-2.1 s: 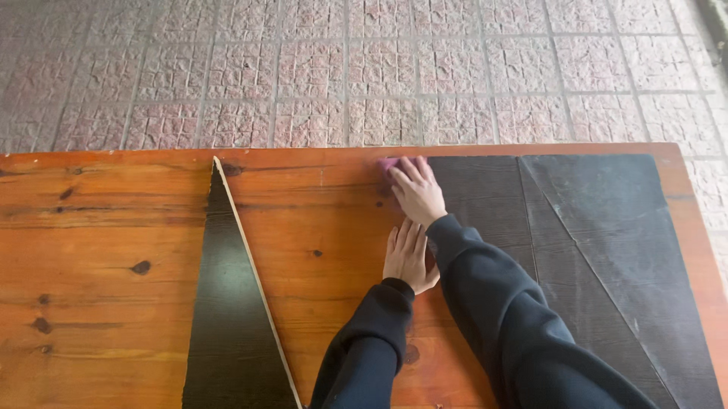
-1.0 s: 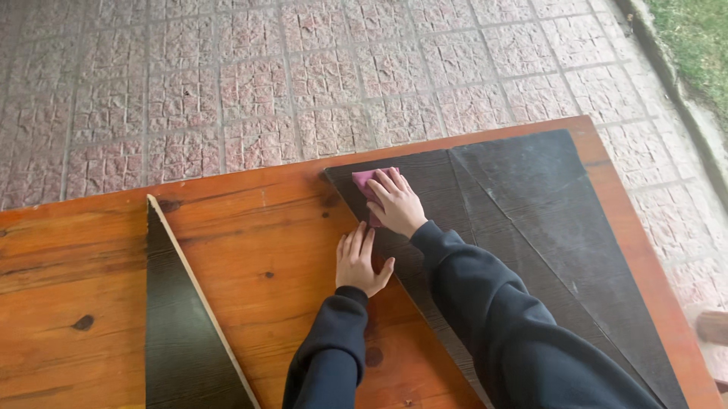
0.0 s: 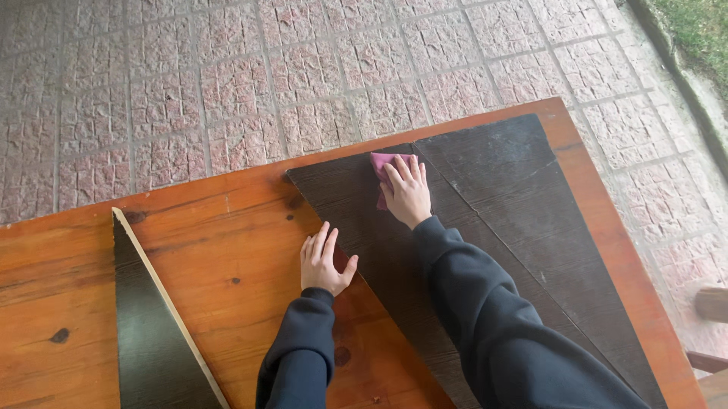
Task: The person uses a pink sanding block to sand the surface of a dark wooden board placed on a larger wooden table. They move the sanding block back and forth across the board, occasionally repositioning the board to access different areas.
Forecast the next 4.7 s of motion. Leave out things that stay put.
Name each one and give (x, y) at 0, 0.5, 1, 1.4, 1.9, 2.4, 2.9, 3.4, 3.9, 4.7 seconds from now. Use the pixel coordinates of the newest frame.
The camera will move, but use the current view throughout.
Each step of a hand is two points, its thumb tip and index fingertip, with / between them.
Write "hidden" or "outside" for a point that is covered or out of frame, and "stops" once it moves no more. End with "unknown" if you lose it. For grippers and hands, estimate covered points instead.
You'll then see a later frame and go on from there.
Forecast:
pink sanding cloth: (387, 168) (394, 232) (413, 307) (440, 359) outside outside outside outside outside (719, 405)
left hand: (355, 256)/(337, 229) (359, 261)/(342, 236) (389, 347)/(382, 335) outside/(423, 402) outside outside outside outside/(697, 400) outside/(692, 398) outside
right hand: (381, 183)/(385, 164) (395, 246)/(394, 230) (420, 327)/(416, 314) (456, 371)/(446, 360) outside outside outside outside outside outside/(714, 405)

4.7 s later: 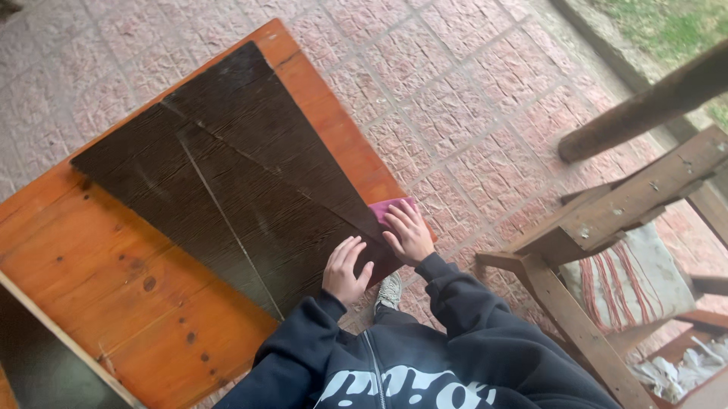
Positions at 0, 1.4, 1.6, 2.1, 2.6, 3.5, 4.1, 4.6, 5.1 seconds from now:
pink sanding cloth: (389, 212) (389, 232) stops
dark triangular wooden board: (45, 366) (45, 366) (45, 366) (45, 366) (45, 366) (43, 384) (39, 385) stops
left hand: (372, 262)/(365, 242) (154, 391)/(147, 380) (141, 386)/(135, 375) (105, 384)/(98, 376) outside outside outside outside outside
right hand: (382, 231)/(384, 213) (181, 367)/(182, 355) (160, 361)/(161, 349) (126, 363)/(127, 351) outside/(64, 399) outside/(45, 399) outside/(47, 395) outside/(48, 394) outside/(45, 394)

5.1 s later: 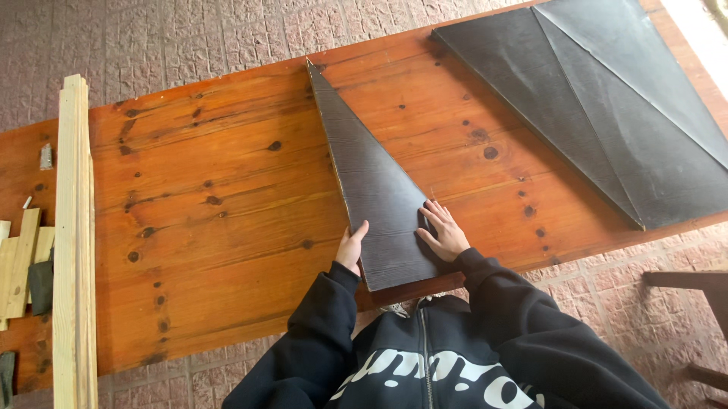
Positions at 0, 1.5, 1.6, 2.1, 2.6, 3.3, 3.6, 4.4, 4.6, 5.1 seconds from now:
dark triangular wooden board: (381, 204) (495, 191) (507, 191) (527, 191) (529, 183) (527, 180) (531, 180) stops
left hand: (365, 221)/(359, 218) (485, 230)/(468, 215) (496, 229)/(478, 213) (512, 220)/(496, 207) (516, 207)/(499, 197) (511, 198)/(487, 218) (517, 196)/(493, 218) (523, 200)/(498, 215) (527, 199)/(501, 215) (529, 196)/(502, 214)
right hand: (417, 230)/(419, 208) (539, 226)/(541, 203) (552, 225)/(555, 202) (575, 220)/(574, 196) (571, 212)/(572, 190) (591, 203)/(602, 184) (589, 205)/(601, 184) stops

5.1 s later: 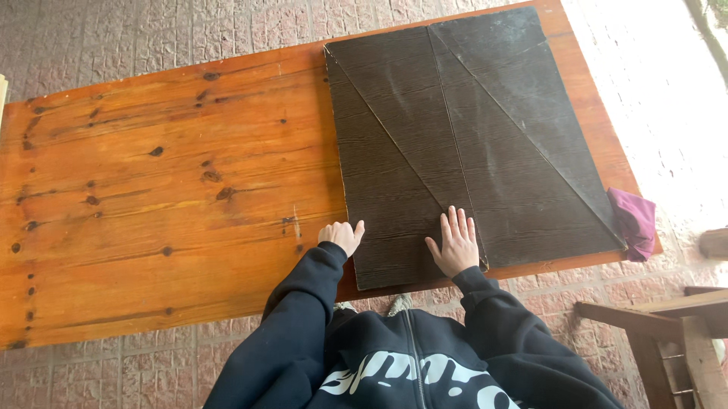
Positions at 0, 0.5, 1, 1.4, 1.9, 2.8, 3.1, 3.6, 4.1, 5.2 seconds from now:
pink sanding cloth: (634, 222) (634, 222) (634, 222) (634, 222) (634, 222) (634, 222) (634, 222) (634, 222) (634, 222) (633, 204)
left hand: (362, 223)/(347, 237) (365, 220)/(348, 237) (363, 219)/(347, 236) (364, 243)/(347, 244) (364, 265)/(350, 247) (370, 322)/(366, 305) (407, 306)/(404, 287) (507, 284)/(502, 265) (567, 257)/(566, 240) (630, 220)/(628, 201)
right hand: (425, 238)/(443, 215) (423, 239)/(444, 216) (420, 241)/(443, 215) (423, 237)/(441, 215) (429, 239)/(442, 222) (423, 310)/(432, 293) (446, 300)/(457, 282) (526, 290)/(537, 270) (603, 275)/(618, 263) (635, 235)/(644, 201)

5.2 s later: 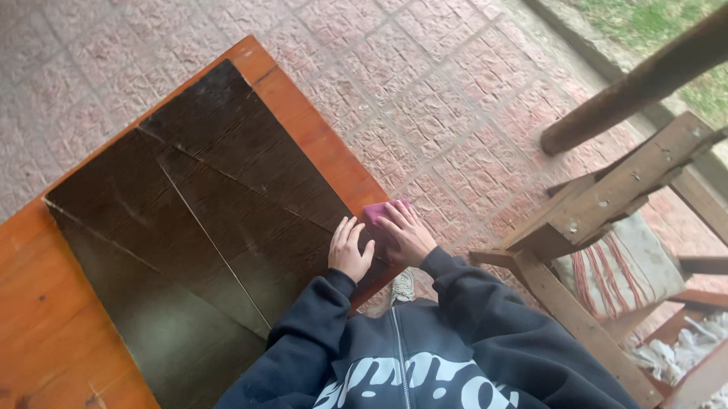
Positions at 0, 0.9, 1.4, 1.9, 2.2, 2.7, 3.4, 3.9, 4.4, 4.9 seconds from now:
pink sanding cloth: (383, 215) (342, 232) (296, 293) (258, 349) (249, 359) (250, 358) (258, 367) (251, 375) (234, 383) (197, 408)
left hand: (372, 243)/(364, 226) (338, 274)/(329, 267) (286, 331)/(277, 325) (207, 401)/(199, 396) (206, 408)/(196, 403) outside outside outside outside outside
right hand: (388, 250)/(377, 219) (361, 246)/(346, 235) (314, 307)/(295, 300) (270, 370)/(251, 363) (261, 380)/(241, 376) (252, 389)/(238, 375) (253, 395)/(239, 385) (253, 401)/(236, 392) (239, 407)/(220, 400) outside

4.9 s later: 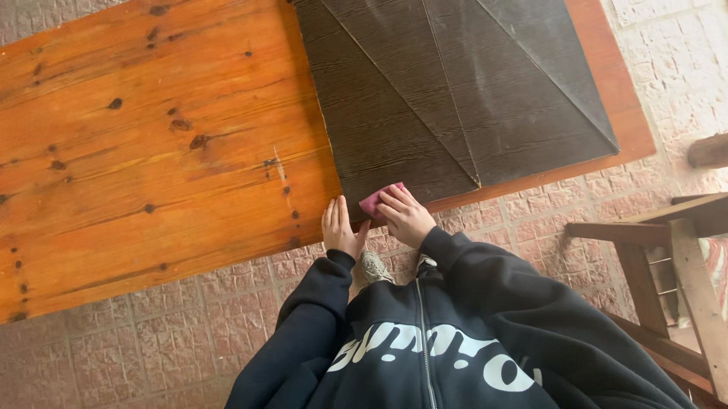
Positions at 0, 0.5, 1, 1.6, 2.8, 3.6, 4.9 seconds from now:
pink sanding cloth: (379, 201) (356, 204) (353, 194) (352, 189) (407, 184) (432, 181) (415, 155)
left hand: (370, 221)/(342, 196) (361, 227)/(341, 195) (363, 231)/(339, 197) (360, 228)/(339, 197) (394, 228)/(388, 203) (401, 226)/(395, 199) (408, 226)/(394, 195)
right hand: (386, 216)/(376, 204) (364, 221)/(353, 211) (358, 213)/(348, 200) (357, 204)/(349, 192) (410, 200)/(405, 188) (437, 195)/(431, 185) (414, 171)/(406, 159)

